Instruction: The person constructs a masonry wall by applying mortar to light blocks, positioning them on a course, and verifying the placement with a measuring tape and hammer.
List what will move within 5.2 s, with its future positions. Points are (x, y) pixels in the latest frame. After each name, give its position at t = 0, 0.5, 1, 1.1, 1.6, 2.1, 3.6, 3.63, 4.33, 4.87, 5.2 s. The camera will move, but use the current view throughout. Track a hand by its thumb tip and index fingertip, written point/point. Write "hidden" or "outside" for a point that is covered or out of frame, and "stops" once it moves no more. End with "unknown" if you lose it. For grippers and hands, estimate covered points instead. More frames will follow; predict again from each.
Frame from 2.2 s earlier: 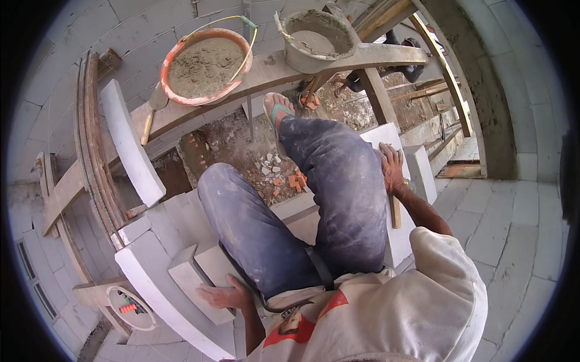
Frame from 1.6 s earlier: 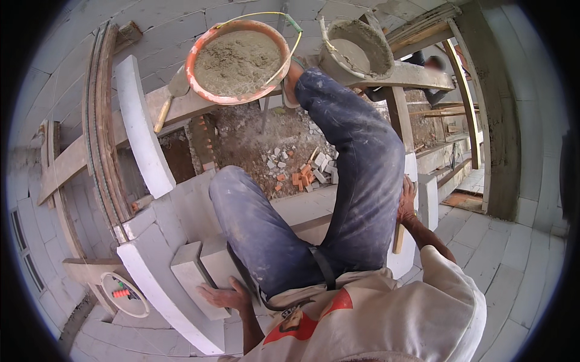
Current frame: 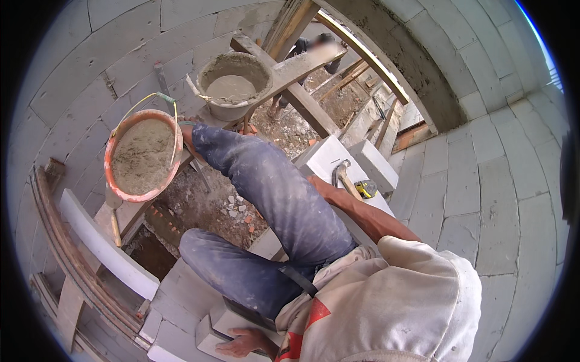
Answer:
right hand: (302, 185)/(294, 179) (242, 144)/(236, 132) (255, 178)/(248, 163) (258, 181)/(250, 165) (352, 117)/(357, 122) (371, 125)/(376, 122) (377, 127)/(378, 122) (376, 128)/(377, 123) (348, 137)/(347, 121) (345, 137)/(348, 119) (354, 132)/(360, 125)

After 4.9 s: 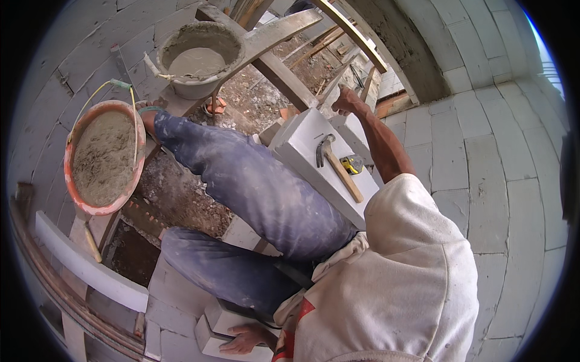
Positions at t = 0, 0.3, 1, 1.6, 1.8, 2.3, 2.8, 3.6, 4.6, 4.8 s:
right hand: (335, 108)/(338, 89) (345, 103)/(350, 96) (311, 132)/(326, 116) (314, 128)/(328, 115) (316, 128)/(329, 113) (306, 130)/(323, 117) unknown

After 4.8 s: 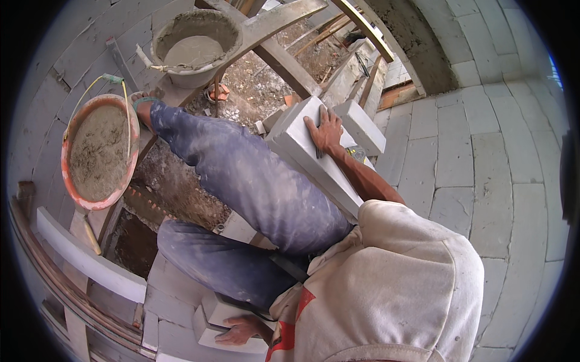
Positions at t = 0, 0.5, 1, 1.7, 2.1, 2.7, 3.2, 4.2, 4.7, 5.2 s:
trowel with wooden handle: (86, 218) (86, 218) (86, 218) (86, 218) (86, 218) (87, 206) (75, 245) (73, 263) stops

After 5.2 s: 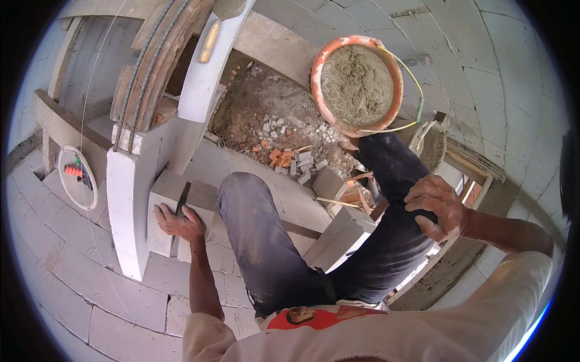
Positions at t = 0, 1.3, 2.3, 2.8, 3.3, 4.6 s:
weathered brown wooden plank: hidden (312, 158) (325, 259) (280, 288) (294, 267) (253, 160)
left hand: (183, 206)/(160, 205) (306, 177)/(291, 152) (349, 336)/(330, 329) outside outside (232, 252)/(226, 250)
right hand: (420, 217)/(414, 207) (427, 192)/(418, 177) (333, 203)/(340, 203) (295, 274)/(286, 262) (312, 321)/(305, 304) (260, 150)/(264, 144)

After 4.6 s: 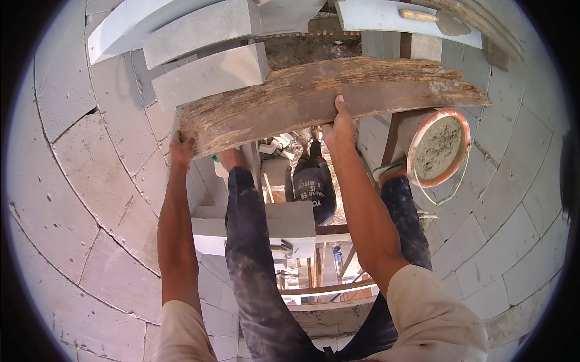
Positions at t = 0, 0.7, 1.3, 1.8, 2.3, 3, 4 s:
orange mortar bucket: (437, 147) (437, 147) (437, 145) (467, 152) (487, 118) (463, 99) (457, 118)
weathered brown wooden plank: (317, 93) (340, 84) (348, 79) (348, 82) (334, 82) (312, 86) (309, 100)
left hand: (193, 137)/(187, 129) (292, 118)/(288, 128) (307, 101)/(309, 101) (319, 107)/(316, 105) (319, 105)/(315, 106) (323, 106)/(318, 106) (316, 124)/(283, 111)
right hand: (337, 95)/(337, 96) (337, 144)/(339, 132) (460, 192)/(454, 202) (481, 195)/(490, 210) (504, 180)/(513, 189) (501, 143)/(509, 148) (508, 147)/(498, 158)

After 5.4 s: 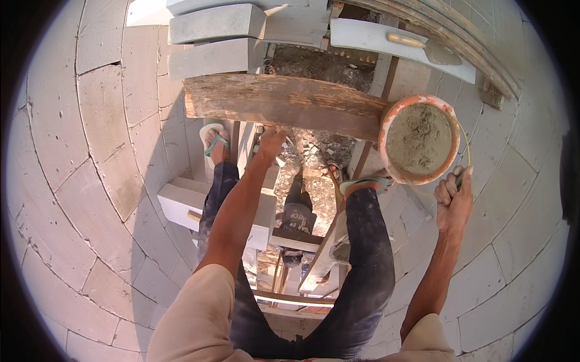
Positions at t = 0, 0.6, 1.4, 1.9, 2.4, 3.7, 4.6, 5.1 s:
trowel with wooden handle: (426, 47) (426, 47) (426, 47) (426, 47) (426, 47) (342, 89) (414, 167) (433, 201)
weathered brown wooden plank: (288, 101) (313, 110) stops
left hand: (286, 129)/(283, 130) (172, 185)/(172, 172) (169, 129)/(171, 119) (202, 62)/(198, 38) (216, 53)/(210, 28) (214, 46)/(209, 26) stops
right hand: (471, 167)/(455, 172) (450, 190)/(457, 189) (356, 259)/(369, 258) (278, 220)/(287, 218) (299, 146)/(305, 146) (330, 111)/(333, 100) (404, 180)/(407, 182) (423, 204)/(426, 207)

